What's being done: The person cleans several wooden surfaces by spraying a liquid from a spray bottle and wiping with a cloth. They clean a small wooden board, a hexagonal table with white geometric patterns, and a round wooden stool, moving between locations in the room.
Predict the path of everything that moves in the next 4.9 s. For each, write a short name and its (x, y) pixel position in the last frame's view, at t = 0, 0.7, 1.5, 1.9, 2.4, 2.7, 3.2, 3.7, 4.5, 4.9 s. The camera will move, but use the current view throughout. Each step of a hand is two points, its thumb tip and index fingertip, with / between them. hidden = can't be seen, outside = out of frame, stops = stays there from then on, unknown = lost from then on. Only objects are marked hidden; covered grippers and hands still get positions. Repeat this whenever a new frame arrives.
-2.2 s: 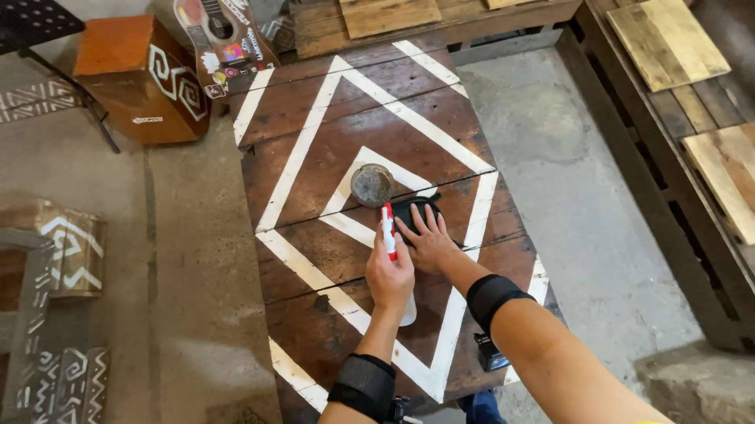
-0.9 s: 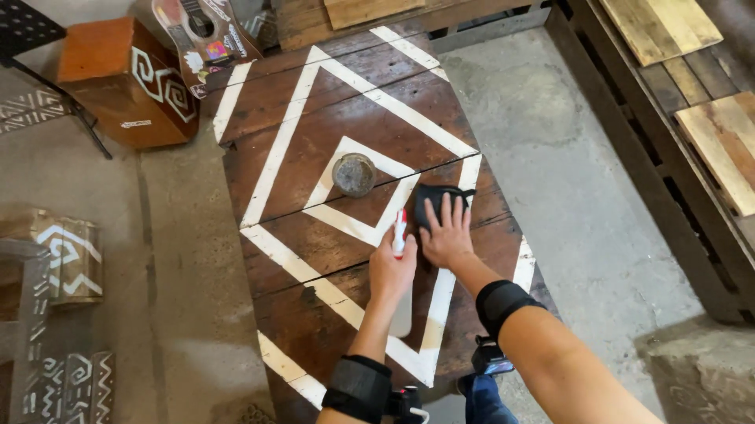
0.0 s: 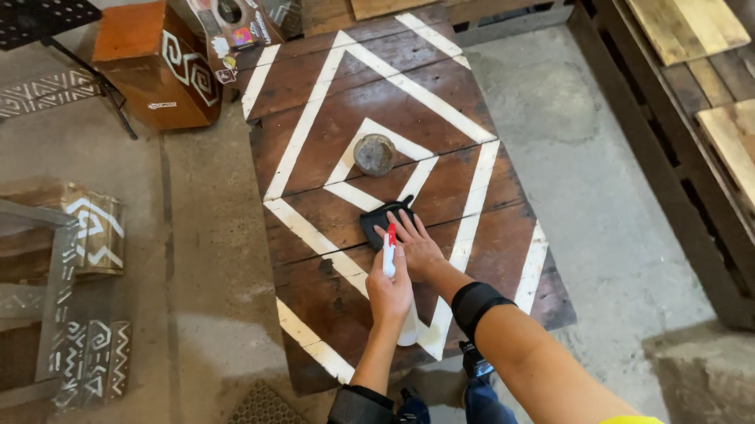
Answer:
white spray bottle with red nozzle: (393, 273) (477, 245) (387, 281) (364, 296) (394, 298) (426, 287) (459, 279) (411, 313) (407, 352) (469, 347)
black cleaning cloth: (388, 226) (497, 191) (446, 220) (394, 243) (404, 254) (460, 237) (517, 227) (494, 251) (422, 301) (487, 279)
left hand: (399, 249)/(396, 241) (493, 221)/(479, 222) (396, 259)/(389, 259) (373, 276)/(365, 272) (404, 279)/(396, 274) (436, 265)/(426, 261) (470, 259)/(458, 257) (422, 293)/(413, 289) (418, 333)/(413, 323) (483, 327)/(471, 317)
right hand: (389, 256)/(379, 225) (482, 215)/(484, 185) (426, 242)/(431, 211) (385, 274)/(383, 242) (406, 293)/(399, 259) (454, 261)/(451, 230) (500, 250)/(512, 219) (471, 272)/(482, 241) (417, 329)/(418, 302) (480, 304)/(482, 271)

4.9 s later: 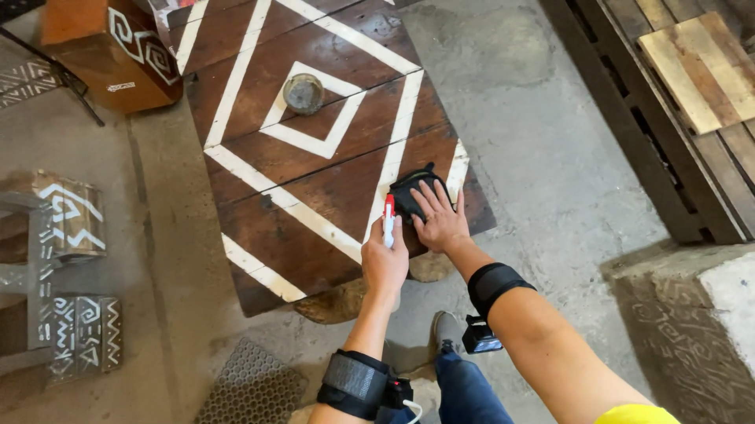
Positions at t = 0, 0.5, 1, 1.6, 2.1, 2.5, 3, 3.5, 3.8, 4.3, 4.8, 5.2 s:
white spray bottle with red nozzle: (388, 239) (388, 248) (317, 290) (315, 352) (462, 336) (669, 382) outside outside outside outside outside outside
black cleaning cloth: (419, 196) (471, 201) (381, 237) (369, 287) (537, 334) outside outside outside outside outside outside outside
left hand: (396, 217)/(391, 215) (396, 224)/(390, 221) (323, 270)/(322, 263) (318, 308)/(318, 288) (503, 306)/(498, 287) outside/(747, 343) outside outside outside outside outside outside
right hand: (414, 219)/(414, 189) (455, 222)/(466, 193) (371, 266)/(369, 238) (383, 274)/(369, 265) (523, 366)/(541, 301) outside outside outside outside outside outside outside

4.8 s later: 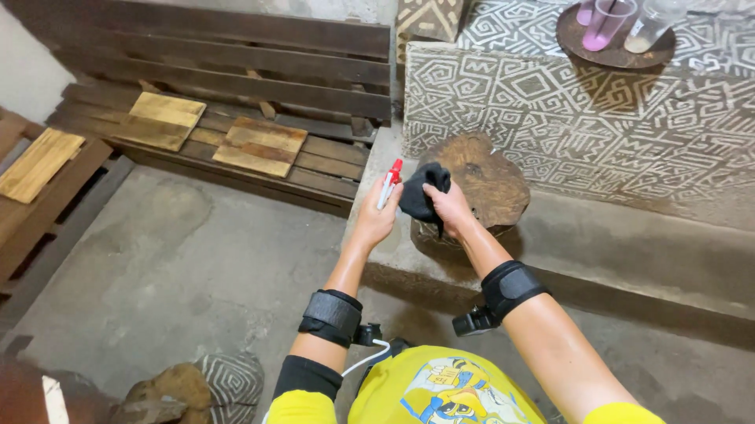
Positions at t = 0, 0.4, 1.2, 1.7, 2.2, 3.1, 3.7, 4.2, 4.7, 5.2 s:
white spray bottle with red nozzle: (385, 203) (383, 196) (439, 177) (445, 172) (448, 167) (460, 146) (465, 143) (476, 152) (479, 152) (466, 171)
black cleaning cloth: (423, 194) (435, 201) (491, 174) (488, 146) (474, 173) (456, 149) (461, 147) (468, 142) (493, 144) (485, 145)
left hand: (402, 187)/(401, 181) (397, 183)/(396, 175) (446, 157)/(438, 155) (451, 155)/(438, 151) (454, 151)/(445, 146) (465, 137)/(455, 125) (472, 134)/(464, 127) (485, 136)/(475, 135) (487, 135)/(476, 136) (465, 145)/(457, 148)
right hand: (427, 185)/(424, 179) (440, 189)/(434, 193) (492, 165)/(485, 167) (492, 164)/(493, 141) (458, 190)/(462, 167) (448, 169)/(441, 148) (459, 172)/(453, 149) (462, 160)/(455, 138) (482, 158)/(481, 135) (470, 158)/(469, 138)

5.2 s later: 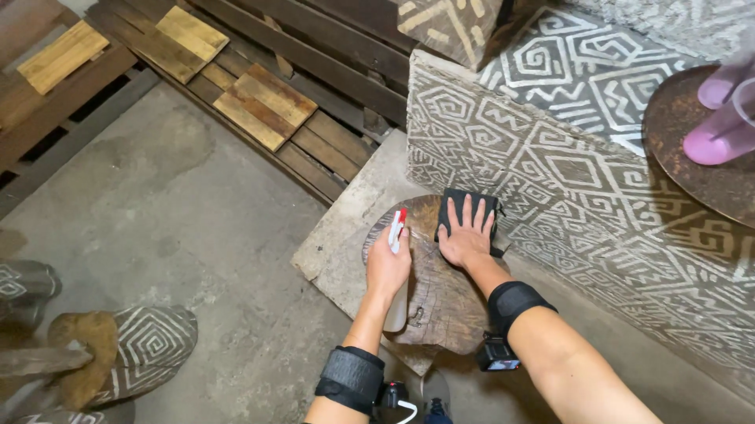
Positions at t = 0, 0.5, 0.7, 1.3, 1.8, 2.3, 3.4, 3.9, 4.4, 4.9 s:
white spray bottle with red nozzle: (396, 265) (337, 275) (315, 289) (329, 304) (368, 284) (396, 261) (356, 313) (350, 335) (363, 349) (392, 351)
black cleaning cloth: (467, 216) (411, 217) (393, 226) (381, 260) (396, 244) (440, 213) (415, 259) (392, 282) (397, 290) (437, 268)
left hand: (406, 230)/(401, 226) (343, 246)/(345, 240) (319, 259)/(322, 252) (335, 279)/(338, 266) (374, 260)/(374, 247) (407, 240)/(396, 227) (365, 287)/(363, 279) (367, 317)/(362, 311) (379, 327)/(376, 316) (409, 327)/(404, 313)
right hand: (441, 227)/(452, 198) (388, 236)/(391, 205) (373, 247)/(373, 216) (363, 293)/(358, 259) (388, 273)/(381, 243) (421, 231)/(426, 201) (392, 282)/(396, 248) (375, 312)/(376, 280) (396, 323)/(388, 292) (426, 292)/(423, 260)

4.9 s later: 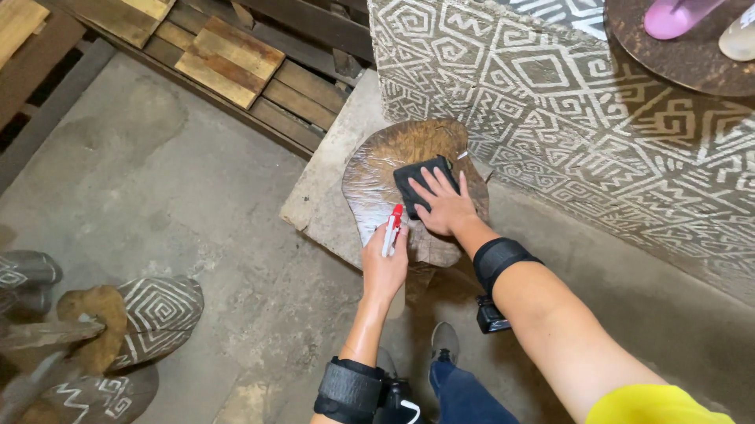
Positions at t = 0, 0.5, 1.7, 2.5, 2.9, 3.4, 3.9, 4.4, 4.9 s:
white spray bottle with red nozzle: (390, 253) (390, 257) (361, 304) (416, 285) (405, 289) (339, 302) (247, 307) (228, 330) (221, 347)
black cleaning cloth: (426, 186) (464, 181) (394, 243) (459, 218) (472, 192) (460, 203) (377, 252) (305, 291) (288, 310)
left hand: (404, 229)/(398, 219) (401, 233)/(396, 227) (373, 281)/(367, 269) (427, 258)/(420, 249) (415, 265)/(411, 256) (350, 271)/(342, 266) (258, 284)/(256, 279) (239, 310)/(238, 302) (229, 330)/(229, 318)
right hand: (417, 209)/(412, 180) (446, 200)/(451, 169) (392, 277)/(381, 249) (455, 244)/(446, 218) (461, 215)/(464, 183) (465, 212)/(465, 197) (380, 263)/(384, 243) (301, 317)/(313, 269) (295, 327)/(297, 303)

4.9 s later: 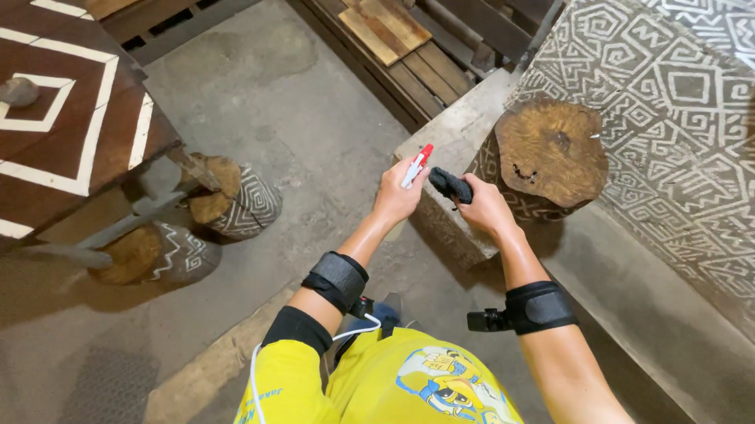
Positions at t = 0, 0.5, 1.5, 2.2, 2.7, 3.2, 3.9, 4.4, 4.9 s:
white spray bottle with red nozzle: (407, 184) (389, 206) (255, 297) (227, 384) outside outside outside outside outside
black cleaning cloth: (451, 185) (427, 211) (315, 313) (287, 401) outside outside outside outside outside
left hand: (426, 170)/(421, 165) (408, 191)/(403, 184) (270, 292)/(269, 278) (247, 375)/(247, 361) (181, 423)/(183, 411) outside outside outside outside
right hand: (453, 198)/(458, 182) (429, 219)/(434, 206) (307, 314)/(324, 292) (275, 415)/(294, 373) outside outside outside outside outside

